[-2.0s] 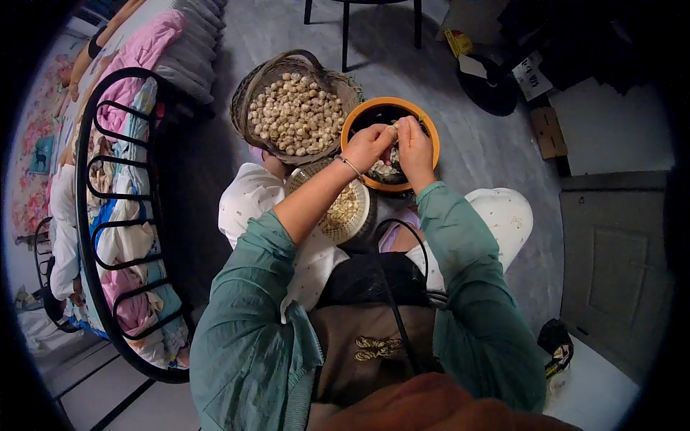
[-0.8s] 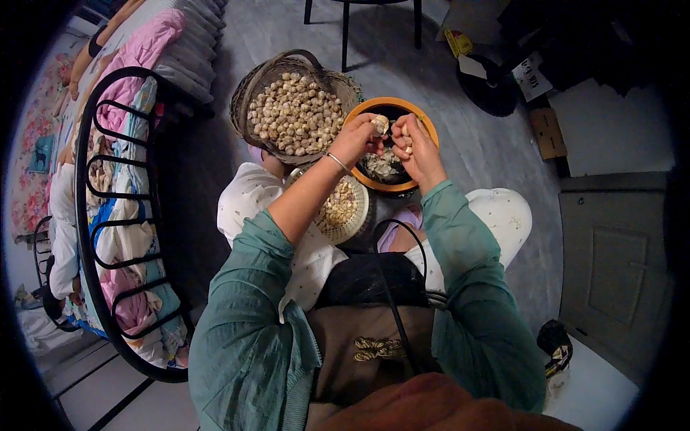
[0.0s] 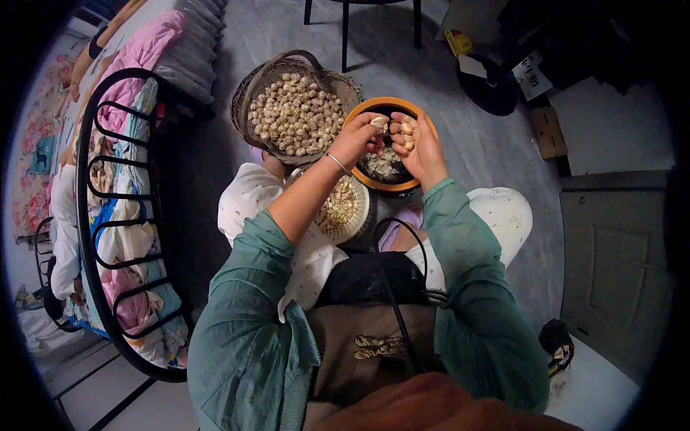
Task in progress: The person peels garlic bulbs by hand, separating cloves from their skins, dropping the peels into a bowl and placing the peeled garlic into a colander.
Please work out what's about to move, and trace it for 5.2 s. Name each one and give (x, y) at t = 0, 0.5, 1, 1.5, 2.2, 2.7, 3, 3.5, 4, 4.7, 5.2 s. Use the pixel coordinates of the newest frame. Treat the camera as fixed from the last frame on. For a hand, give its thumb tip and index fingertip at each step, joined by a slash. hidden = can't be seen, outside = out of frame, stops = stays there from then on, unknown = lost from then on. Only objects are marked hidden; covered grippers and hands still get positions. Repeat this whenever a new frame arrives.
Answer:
garlic bulb: (379, 124) (376, 123) (377, 123) (377, 124) (380, 128) (386, 138) (387, 137) (382, 130) stops
left hand: (378, 124)/(388, 117) (377, 121)/(385, 117) (379, 120)/(385, 119) (379, 120)/(385, 118) (386, 132)/(381, 120) (386, 140)/(386, 126) (389, 139)/(388, 127) (385, 130)/(389, 119) (389, 133)/(384, 128) (384, 127)/(379, 126) (383, 127)/(380, 125)
right hand: (416, 111)/(397, 114) (416, 111)/(394, 121) (414, 112)/(400, 123) (415, 112)/(395, 108) (389, 121)/(383, 125) (392, 132)/(386, 130) (392, 135)/(386, 134) (398, 120)/(392, 124) (387, 127)/(389, 128) stops

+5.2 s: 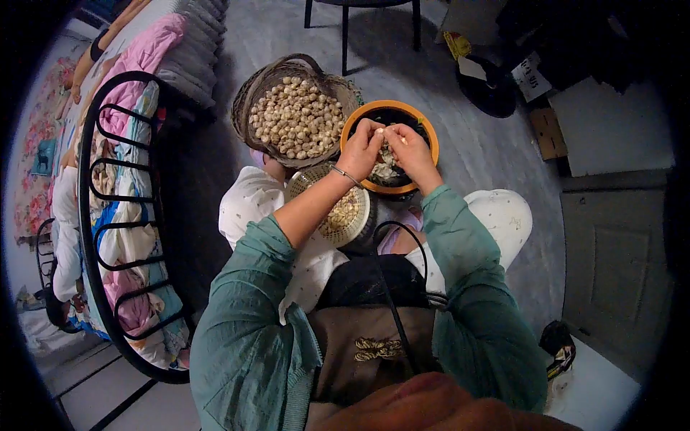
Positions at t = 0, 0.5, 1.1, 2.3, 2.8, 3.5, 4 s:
left hand: (382, 130)/(380, 128) (377, 126)/(373, 121) (382, 125)/(378, 118) (393, 137)/(381, 138) (393, 133)/(381, 135) (391, 126)/(383, 133) (396, 131)/(384, 132)
right hand: (387, 128)/(384, 133) (390, 130)/(380, 129) (400, 120)/(391, 123) (399, 121)/(391, 126) (395, 122)/(391, 123) (398, 123)/(388, 126) (405, 120)/(392, 126)

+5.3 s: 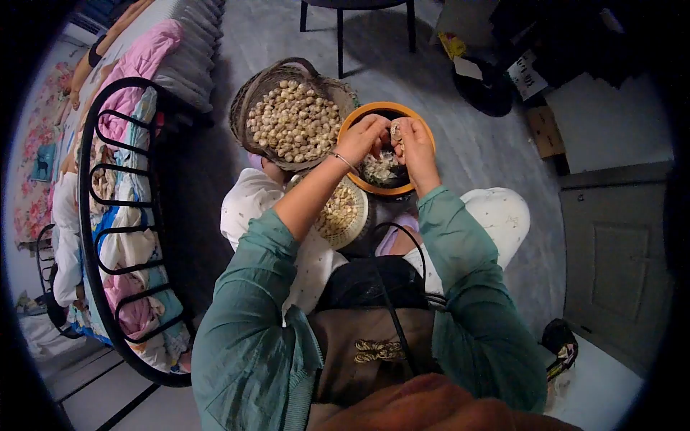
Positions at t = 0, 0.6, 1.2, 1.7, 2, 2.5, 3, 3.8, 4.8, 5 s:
left hand: (386, 122)/(385, 123) (380, 124)/(384, 122) (372, 120)/(376, 118) (373, 120)/(376, 117) (381, 129)/(383, 124) (374, 125)/(380, 124) (380, 123)/(384, 130) (386, 129)/(379, 135) (383, 135)/(370, 146) (390, 139)/(374, 145)
right hand: (404, 119)/(393, 123) (401, 124)/(397, 116) (404, 124)/(393, 117) (397, 122)/(392, 119) (386, 126)/(383, 130) (390, 124)/(382, 127) (387, 127)/(387, 123) (383, 132)/(389, 128) (379, 138)/(380, 138) (383, 138)/(385, 139)

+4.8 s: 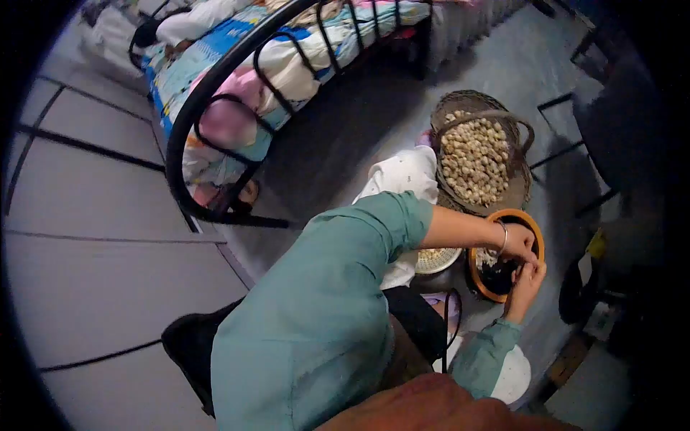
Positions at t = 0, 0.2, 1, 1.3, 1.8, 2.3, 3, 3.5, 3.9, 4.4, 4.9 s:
right hand: (529, 258)/(529, 258) (529, 260)/(529, 262) (526, 265)/(528, 264) (530, 264)/(527, 266) (532, 255)/(527, 253) (539, 261)/(534, 257) (529, 262)/(533, 259) (521, 266)/(532, 259) (520, 264)/(533, 257) (542, 266)/(534, 257) (544, 266)/(536, 249)

